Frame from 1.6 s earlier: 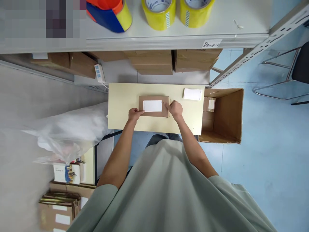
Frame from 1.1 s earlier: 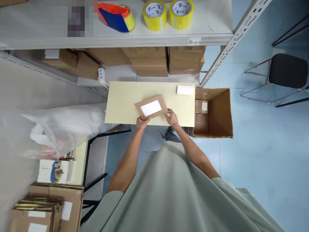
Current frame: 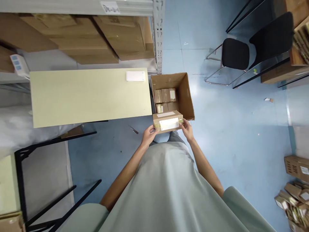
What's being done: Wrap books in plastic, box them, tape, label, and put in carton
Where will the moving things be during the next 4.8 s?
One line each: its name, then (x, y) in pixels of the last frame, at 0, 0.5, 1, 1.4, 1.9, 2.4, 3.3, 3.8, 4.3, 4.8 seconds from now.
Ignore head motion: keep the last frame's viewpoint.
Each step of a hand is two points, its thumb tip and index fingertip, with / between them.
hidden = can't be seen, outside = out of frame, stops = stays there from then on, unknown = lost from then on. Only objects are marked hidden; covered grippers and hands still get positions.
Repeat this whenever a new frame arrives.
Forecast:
small cardboard box with white labels: (168, 121) (181, 107) (172, 105) (168, 108) (166, 108) (166, 108) (166, 108) hidden hidden hidden
left hand: (160, 131)/(157, 126) (178, 115)/(176, 114) (171, 112)/(170, 113) (170, 114)/(169, 113) (167, 113)/(167, 113) (168, 111)/(167, 110) (161, 115)/(163, 112) (92, 174)/(97, 166) (48, 209)/(54, 197) outside
right hand: (180, 122)/(180, 118) (189, 106)/(189, 104) (175, 103)/(176, 100) (168, 106)/(168, 102) (164, 106)/(163, 103) (168, 109)/(167, 109) (176, 111)/(170, 110) (123, 147)/(127, 138) (62, 168)/(76, 159) outside

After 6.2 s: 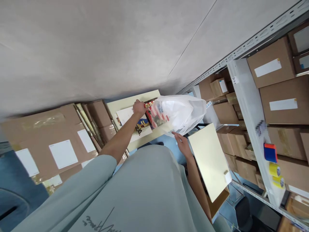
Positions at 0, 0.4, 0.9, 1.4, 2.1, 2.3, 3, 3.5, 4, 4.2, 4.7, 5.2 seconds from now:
book with American flag cover: (155, 113) (152, 107) (146, 97) (196, 134) (225, 154) (226, 152) (228, 151) (231, 154) (232, 149) (228, 151) (230, 152) (236, 156)
left hand: (151, 109)/(145, 107) (143, 98)/(142, 98) (140, 84)/(129, 82) (209, 121)/(199, 116) (231, 155)/(220, 153) (234, 155)/(224, 152) (233, 158)/(229, 151) (237, 154)/(227, 150) (234, 160)/(231, 154) (230, 155)/(225, 147) (239, 154)/(229, 148) (243, 152)/(241, 153)
right hand: (175, 134)/(170, 133) (171, 133)/(167, 132) (174, 129)/(171, 124) (212, 148)/(206, 143) (237, 165)/(230, 164) (237, 162)/(229, 159) (241, 156)/(230, 153) (250, 165)/(238, 157) (239, 155)/(231, 151) (244, 159)/(233, 155) (244, 161)/(235, 156) (246, 164)/(246, 160)

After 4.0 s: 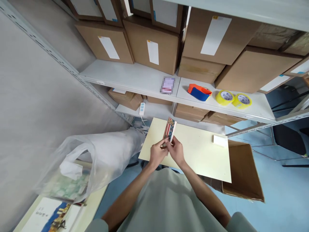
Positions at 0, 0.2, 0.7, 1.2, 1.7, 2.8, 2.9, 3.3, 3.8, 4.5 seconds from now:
book with American flag cover: (169, 132) (168, 138) (165, 140) (165, 141) (165, 136) (163, 137) (164, 141) (175, 138) (169, 139) (150, 142)
left hand: (172, 145)/(170, 138) (166, 145)/(163, 137) (160, 141)/(159, 139) (152, 140)/(155, 141) (154, 142)/(150, 131) (149, 136)/(150, 142) (147, 136)/(151, 141) (171, 152)/(174, 150) (166, 145)/(165, 137) unknown
right hand: (165, 139)/(165, 138) (173, 136)/(171, 139) (173, 140)/(169, 140) (174, 144)/(170, 139) (175, 142)/(175, 134) (180, 136)/(174, 145) (180, 137)/(173, 143) (169, 144)/(169, 142) (175, 144)/(175, 142) (154, 157)/(154, 159)

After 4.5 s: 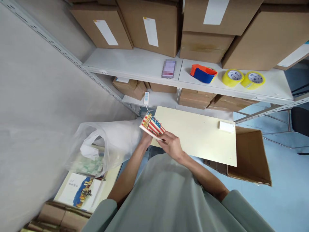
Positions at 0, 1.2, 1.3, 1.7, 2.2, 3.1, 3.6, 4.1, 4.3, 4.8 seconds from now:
book with American flag cover: (153, 127) (165, 119) stops
translucent white plastic wrapping sheet: hidden hidden hidden hidden hidden (102, 141) (75, 153) (30, 149) (47, 140) (136, 127)

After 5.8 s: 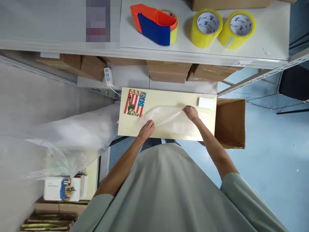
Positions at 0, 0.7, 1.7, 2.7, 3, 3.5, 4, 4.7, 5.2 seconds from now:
translucent white plastic wrapping sheet: (169, 119) (170, 121) (168, 118) (163, 120) (165, 120) (162, 122) (161, 119) stops
left hand: (153, 127)/(156, 127) (155, 129)/(159, 128) (150, 121)/(149, 112) (163, 128)/(159, 113) (155, 130)/(152, 111) (137, 121)/(134, 111) (139, 123)/(137, 108) (133, 109)/(130, 100) unknown
right hand: (184, 109)/(184, 111) (152, 111)/(149, 112) (148, 105)/(151, 103) (167, 123)/(170, 114) (181, 125)/(187, 117) (189, 127)/(195, 119) (155, 123)/(162, 113) (141, 117)/(145, 117) (137, 115)/(140, 116)

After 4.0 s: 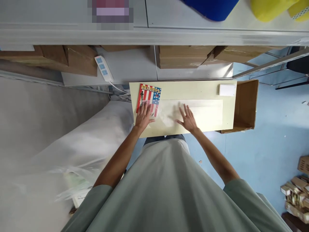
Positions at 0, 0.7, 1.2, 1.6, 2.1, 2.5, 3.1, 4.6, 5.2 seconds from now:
book with American flag cover: (149, 99) (149, 100) (152, 95) (156, 88) (203, 110) (203, 112) (200, 111) (200, 111) (202, 109)
left hand: (157, 121)/(151, 104) (149, 107)/(142, 96) unknown
right hand: (176, 119)/(180, 107) (159, 114)/(162, 113) (153, 113)/(155, 112) (155, 111)/(157, 113) (215, 114)/(207, 115) (212, 117)/(207, 118) (218, 115)/(218, 114) (208, 106)/(207, 106) (207, 101)/(209, 105)

